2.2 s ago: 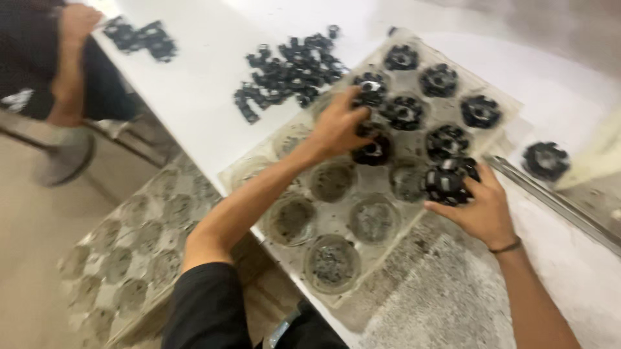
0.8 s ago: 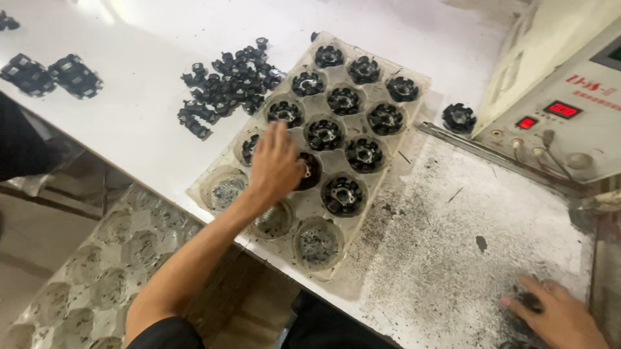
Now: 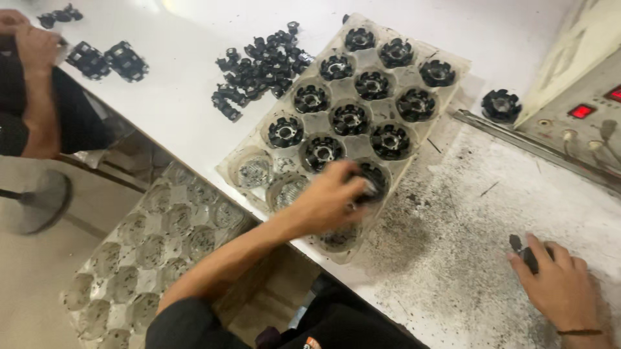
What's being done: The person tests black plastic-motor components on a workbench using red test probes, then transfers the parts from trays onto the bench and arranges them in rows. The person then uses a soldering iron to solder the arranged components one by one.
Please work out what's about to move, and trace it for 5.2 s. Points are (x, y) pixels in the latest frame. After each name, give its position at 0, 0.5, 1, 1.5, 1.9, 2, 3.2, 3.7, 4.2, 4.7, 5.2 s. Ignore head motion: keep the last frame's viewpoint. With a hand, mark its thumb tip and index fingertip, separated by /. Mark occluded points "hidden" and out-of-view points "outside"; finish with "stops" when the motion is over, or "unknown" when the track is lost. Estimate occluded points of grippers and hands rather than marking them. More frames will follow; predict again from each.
clear plastic tray of stators: (346, 131) (346, 131) (346, 131) (346, 131) (346, 131) (346, 131) (393, 93) (450, 4) (457, 6) stops
round black stator: (501, 105) (501, 105) (506, 107) (507, 90) (311, 180) (286, 197) (367, 156) (426, 60) (442, 31) stops
round black stator: (389, 141) (389, 141) (389, 141) (389, 141) (389, 141) (389, 141) (439, 97) (491, 8) (500, 18) stops
round black stator: (365, 186) (252, 170) (253, 172) (253, 172) (253, 172) (253, 172) (316, 139) (381, 47) (400, 20) stops
round black stator: (537, 258) (337, 233) (337, 233) (337, 233) (337, 233) (337, 233) (419, 182) (470, 76) (486, 47) stops
pile of small black coils: (260, 68) (260, 68) (260, 68) (260, 68) (260, 68) (260, 68) (260, 68) (260, 68) (260, 68) (283, 78) (292, 79)
left hand: (359, 215)/(357, 194) (266, 201)/(244, 179) (273, 237)/(246, 218) (285, 225)/(259, 210) (276, 221)/(258, 210) (272, 221)/(262, 210) (351, 161)/(333, 161) (418, 57)/(384, 73) (240, 86)/(216, 69) (285, 88)/(271, 61) outside
right hand: (503, 256)/(521, 231) (363, 210)/(362, 202) (482, 112)/(504, 112) (490, 98)/(507, 94) (331, 201)/(335, 186) (315, 218)/(312, 204) (461, 118)/(468, 113) (457, 138)/(469, 128) (416, 153)/(433, 138) stops

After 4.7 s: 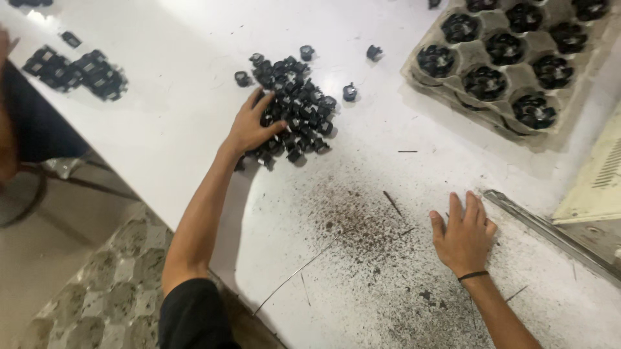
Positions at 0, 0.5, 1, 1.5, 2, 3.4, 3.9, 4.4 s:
pile of small black coils: (289, 111) (300, 112) (310, 121) (338, 147) (339, 149) (359, 190) (438, 262) (573, 346)
left hand: (291, 123)/(277, 86) outside (306, 69)/(300, 56) (346, 52)/(334, 30) (395, 114)/(405, 109) (370, 147)/(363, 112) (466, 225)/(460, 187) (508, 264)/(501, 232)
right hand: (433, 214)/(453, 195) (436, 214)/(456, 196) (433, 215)/(454, 197) (433, 215)/(453, 197) (430, 213)/(450, 195) (351, 165)/(362, 114) (448, 242)/(471, 196) outside/(503, 338)

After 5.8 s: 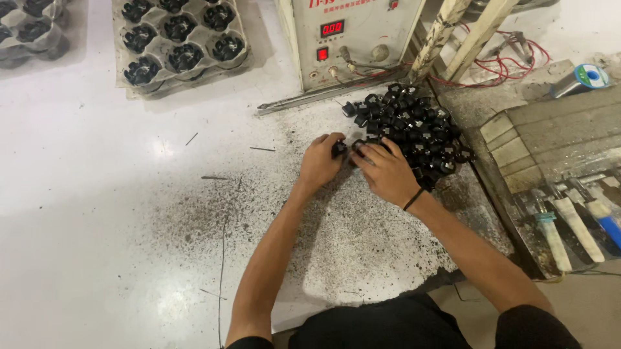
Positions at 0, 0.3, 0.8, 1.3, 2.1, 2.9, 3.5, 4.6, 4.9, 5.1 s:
small black coil: (338, 149) (322, 176) (323, 173) (326, 175) (325, 169) (320, 169) stops
small black coil: (359, 147) (351, 182) (346, 203) (328, 183) (329, 180) (325, 180) stops
small black coil: hidden (363, 157) (363, 157) (363, 158) (337, 191) (329, 191) stops
small black coil: hidden hidden hidden hidden (363, 164) (330, 200) stops
small black coil: hidden hidden hidden hidden hidden hidden (337, 224) (334, 215) stops
left hand: (340, 155)/(341, 138) (325, 180)/(331, 168) (324, 176)/(331, 162) (329, 185)/(337, 165) (338, 207)/(344, 173) (336, 214)/(341, 164) (335, 217)/(338, 171) (336, 223)/(330, 167) (337, 221)/(327, 160) (341, 229)/(333, 202)
right hand: (368, 169)/(359, 156) (364, 182)/(356, 175) (351, 206)/(357, 206) (365, 167)/(364, 161) (368, 166)/(362, 157) (389, 178)/(397, 169) (345, 234)/(346, 230) (343, 237)/(348, 236) (358, 211)/(361, 199) (384, 186)/(379, 172)

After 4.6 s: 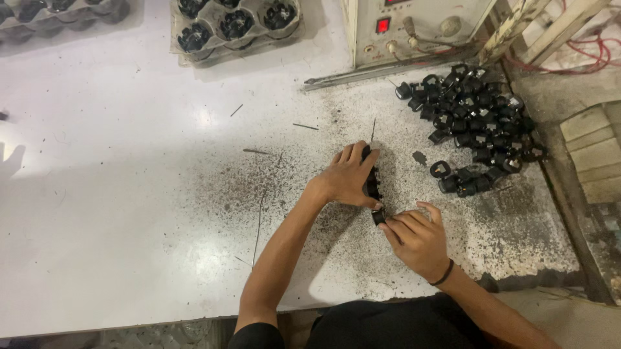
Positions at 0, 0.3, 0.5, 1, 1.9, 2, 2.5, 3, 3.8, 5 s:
small black coil: hidden hidden (437, 168) (405, 232) hidden hidden hidden hidden hidden (381, 228)
small black coil: hidden hidden hidden (449, 181) (432, 187) (431, 188) (414, 229) (387, 251) hidden (385, 247)
small black coil: hidden hidden hidden hidden hidden hidden (442, 201) (442, 201) (410, 194) (365, 141)
left hand: (376, 211)/(375, 151) (377, 209)/(373, 143) (381, 217)/(376, 189) (377, 220)/(378, 213) (385, 235)/(391, 225) (385, 234)/(389, 225) (380, 241)/(383, 235) (381, 245)/(383, 236) (387, 259)/(388, 248) (368, 140)/(370, 130)
right hand: (381, 226)/(388, 226) (401, 201)/(406, 189) (433, 177)/(430, 161) (414, 231)/(412, 219) (438, 194)/(432, 180) (438, 195)/(429, 182) (421, 241)/(421, 237) (402, 252)/(406, 241) (426, 199)/(425, 194) (431, 142)/(418, 130)

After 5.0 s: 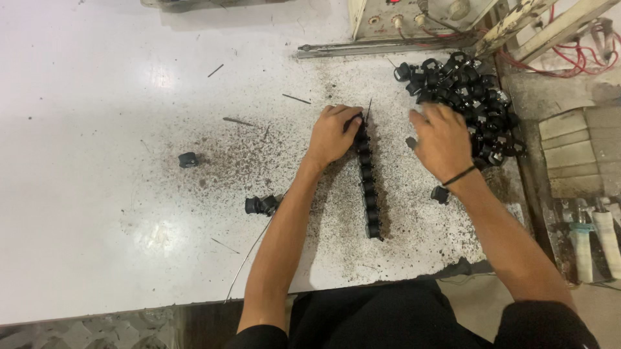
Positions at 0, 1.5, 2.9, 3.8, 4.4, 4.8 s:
small black coil: (354, 121) hidden hidden (373, 119) stops
small black coil: hidden hidden (394, 168) (377, 163) (373, 155) (372, 155)
small black coil: hidden hidden hidden hidden (396, 181) (378, 178)
left hand: (357, 120)/(360, 110) (369, 122)/(375, 115) (374, 142)/(386, 124) (374, 156)/(385, 130) (376, 174)/(389, 126) (374, 172)/(386, 129)
right hand: (419, 128)/(408, 114) (399, 133)/(394, 115) (394, 172)/(395, 163) (381, 172)/(387, 174) (398, 195)/(403, 177) (382, 187)/(388, 189)

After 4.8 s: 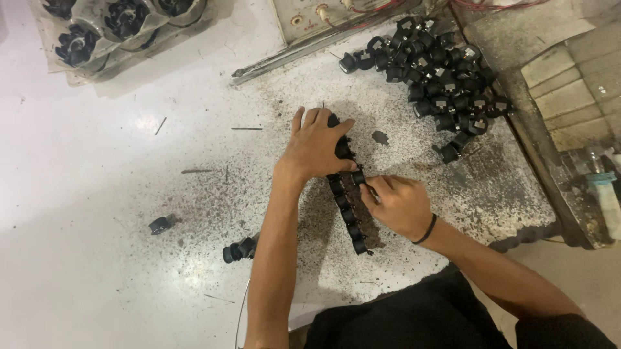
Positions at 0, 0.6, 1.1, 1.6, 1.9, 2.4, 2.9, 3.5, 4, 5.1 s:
small black coil: hidden hidden (408, 158) (361, 190) (360, 190) hidden hidden (361, 190) stops
small black coil: hidden hidden hidden hidden hidden (379, 211) (365, 203) hidden hidden (367, 205)
small black coil: hidden hidden hidden (448, 154) (448, 154) (448, 154) (447, 153) (389, 221) (373, 218) (373, 219)
left hand: (352, 172)/(352, 123) (352, 170)/(352, 122) (359, 189)/(361, 113) (358, 188)/(358, 116) (359, 187)/(359, 112) (363, 200)/(368, 118) (362, 200)/(365, 119) (365, 210)/(365, 207) (365, 218)/(370, 213) (378, 245)/(380, 239)
right hand: (364, 187)/(371, 186) (366, 174)/(376, 177) (404, 167)/(407, 146) (364, 193)/(374, 194) (402, 101)/(419, 93) (383, 215)/(384, 202) (420, 169)/(436, 157) (394, 229)/(394, 214) (445, 155)/(458, 136) (439, 135)/(441, 123)

